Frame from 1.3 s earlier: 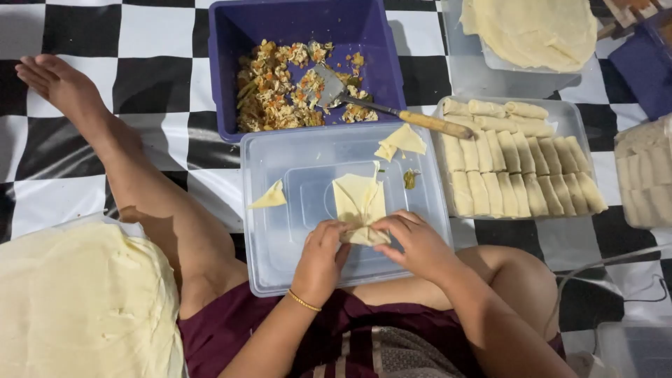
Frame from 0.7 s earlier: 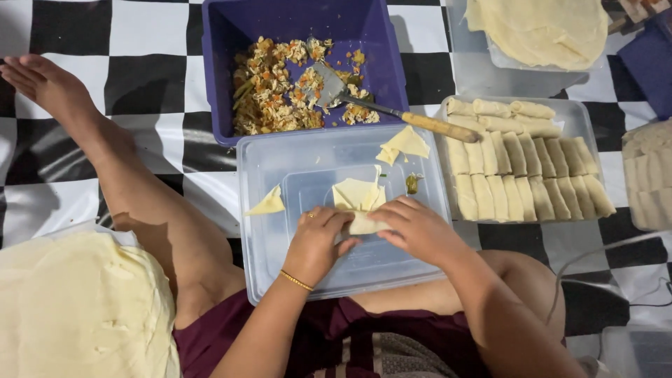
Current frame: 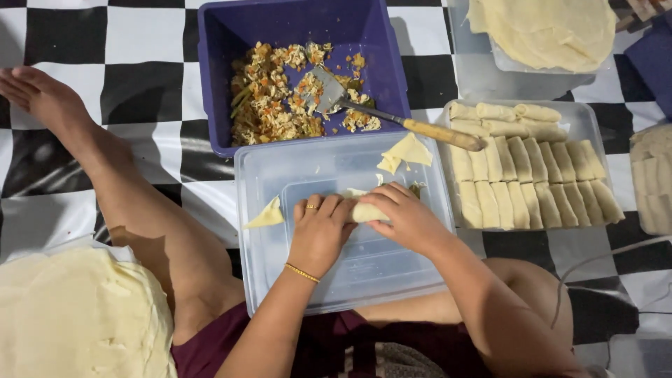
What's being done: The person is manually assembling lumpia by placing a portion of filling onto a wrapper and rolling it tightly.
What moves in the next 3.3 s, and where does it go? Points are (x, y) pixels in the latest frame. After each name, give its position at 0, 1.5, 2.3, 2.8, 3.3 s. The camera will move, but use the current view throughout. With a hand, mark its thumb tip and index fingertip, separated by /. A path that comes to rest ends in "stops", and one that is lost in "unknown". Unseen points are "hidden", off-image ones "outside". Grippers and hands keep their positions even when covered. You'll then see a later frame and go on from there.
pale rolled lumpia: (363, 212) (394, 260) (523, 257) (593, 186) (571, 182)
left hand: (351, 229)/(353, 203) (370, 251)/(382, 245) (472, 305)/(459, 241) unknown
right hand: (370, 219)/(365, 202) (380, 252)/(386, 221) (476, 246)/(469, 216) (566, 185)/(584, 172) (554, 190)/(562, 173)

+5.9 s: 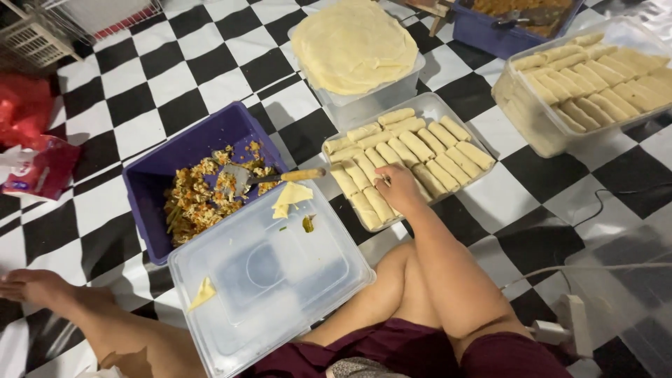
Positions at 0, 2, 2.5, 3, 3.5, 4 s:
round wrapper for one lumpia: hidden outside outside (260, 334) (301, 347) outside
left hand: (2, 274)/outside outside outside (184, 361)/(204, 345) outside/(265, 334) outside
right hand: (378, 183)/(377, 175) (379, 185)/(379, 178) (377, 183)/(376, 175) (293, 307)/(278, 297) (288, 368)/(287, 366) outside

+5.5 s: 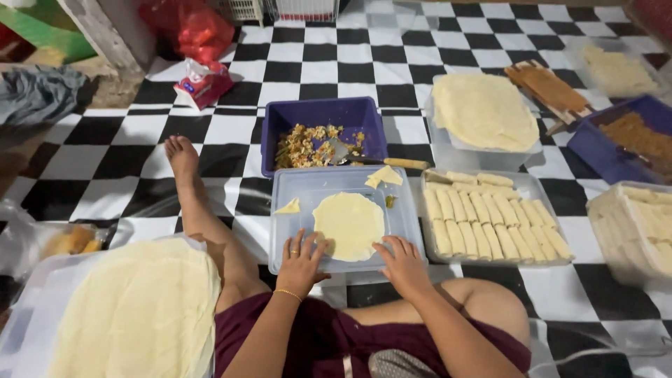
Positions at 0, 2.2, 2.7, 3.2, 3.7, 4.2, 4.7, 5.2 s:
clear lidded plastic container: (344, 217) (344, 217) (344, 217) (344, 217) (344, 217) (344, 217) (344, 217) (360, 202)
right hand: (384, 270)/(374, 245) (465, 274)/(464, 255) (531, 262)/(539, 236) outside (618, 339)/(628, 325) (579, 294)/(597, 284) (471, 214)/(469, 214) (432, 220)/(440, 216)

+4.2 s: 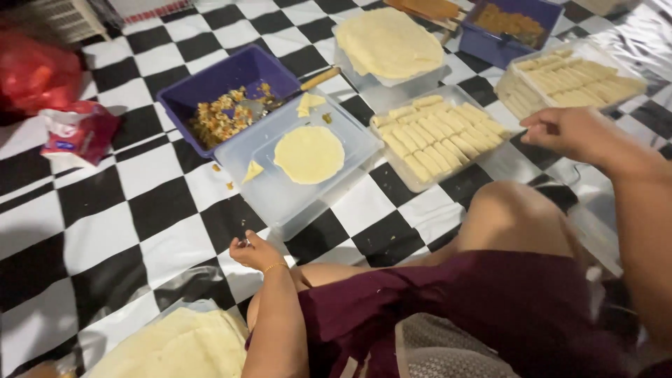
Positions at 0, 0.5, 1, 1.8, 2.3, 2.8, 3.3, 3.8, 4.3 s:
clear lidded plastic container: (298, 161) (298, 161) (317, 166) (327, 188) (308, 170) stops
purple tub of filling: (231, 101) (231, 101) (231, 101) (231, 101) (238, 101) (292, 102) (283, 100) stops
metal spatula with wooden handle: (295, 90) (295, 90) (295, 90) (295, 90) (295, 90) (344, 113) (355, 100) (356, 106) (402, 133)
portion of vegetable filling: hidden hidden hidden hidden hidden hidden hidden (286, 106) (320, 157)
left hand: (247, 232)/(237, 238) (261, 225)/(262, 225) (270, 214)/(270, 208) (250, 181)/(233, 181) (240, 182)/(227, 179) (240, 182)/(231, 180) (239, 183)/(232, 181) (237, 181)/(230, 179) (294, 173)/(293, 157)
right hand: (529, 135)/(536, 124) (418, 129)/(415, 131) (392, 146)/(395, 143) (347, 135)/(345, 126) (276, 115)/(271, 107) (342, 116)/(344, 107) (363, 90)/(371, 90) (374, 90)/(385, 99) (437, 114)/(441, 110)

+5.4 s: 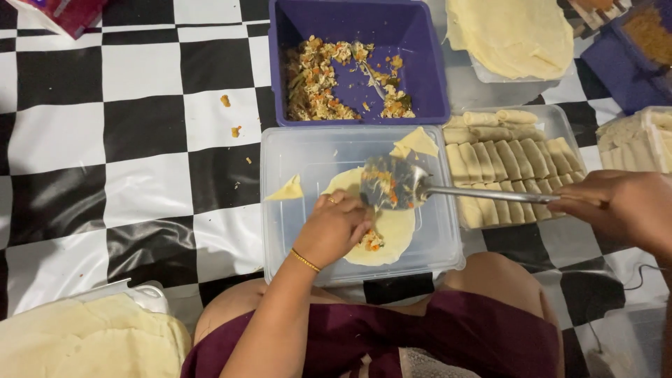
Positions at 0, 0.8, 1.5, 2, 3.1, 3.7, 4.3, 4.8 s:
metal spatula with wooden handle: (494, 194) (418, 99) stops
portion of vegetable filling: (371, 239) (364, 229) (365, 226) (362, 220) (368, 227) stops
left hand: (364, 224)/(367, 218) (355, 251)/(347, 213) (344, 220)/(336, 199) (359, 240)/(353, 210) (358, 228)/(356, 221) (347, 257)/(340, 249) (349, 245)/(342, 243) (350, 263)/(345, 248)
right hand: (563, 207)/(565, 196) (387, 201)/(381, 203) (420, 189)/(420, 183) (372, 230)/(367, 210) (382, 224)/(377, 223) (392, 249)/(398, 249) (383, 247)/(388, 244) (389, 238)/(391, 241)

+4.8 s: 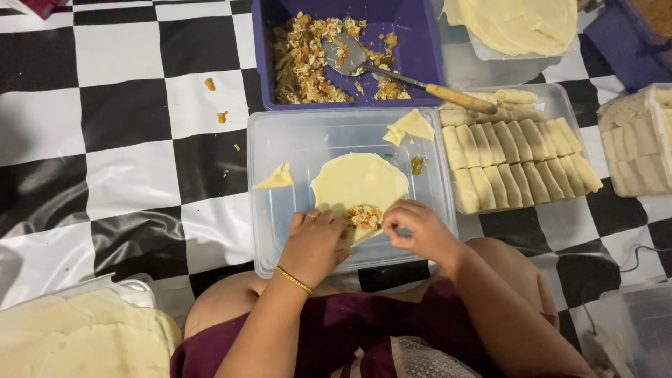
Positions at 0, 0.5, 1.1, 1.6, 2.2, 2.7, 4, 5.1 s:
round wrapper for one lumpia: (360, 200) (359, 192) (361, 193) (371, 193) (362, 191) (364, 185) (362, 157) (362, 186)
left hand: (344, 254)/(340, 240) (336, 214)/(335, 205) (316, 221)/(319, 224) (357, 240)/(358, 218) (352, 228)/(352, 208) (357, 194)/(350, 189) (349, 162)/(343, 152) (323, 164)/(371, 161)
right hand: (385, 228)/(386, 231) (385, 204)/(375, 203) (357, 226)/(344, 213) (405, 215)/(401, 214) (368, 219)/(367, 204) (375, 198)/(373, 191) (384, 161)/(376, 148) (354, 221)/(372, 160)

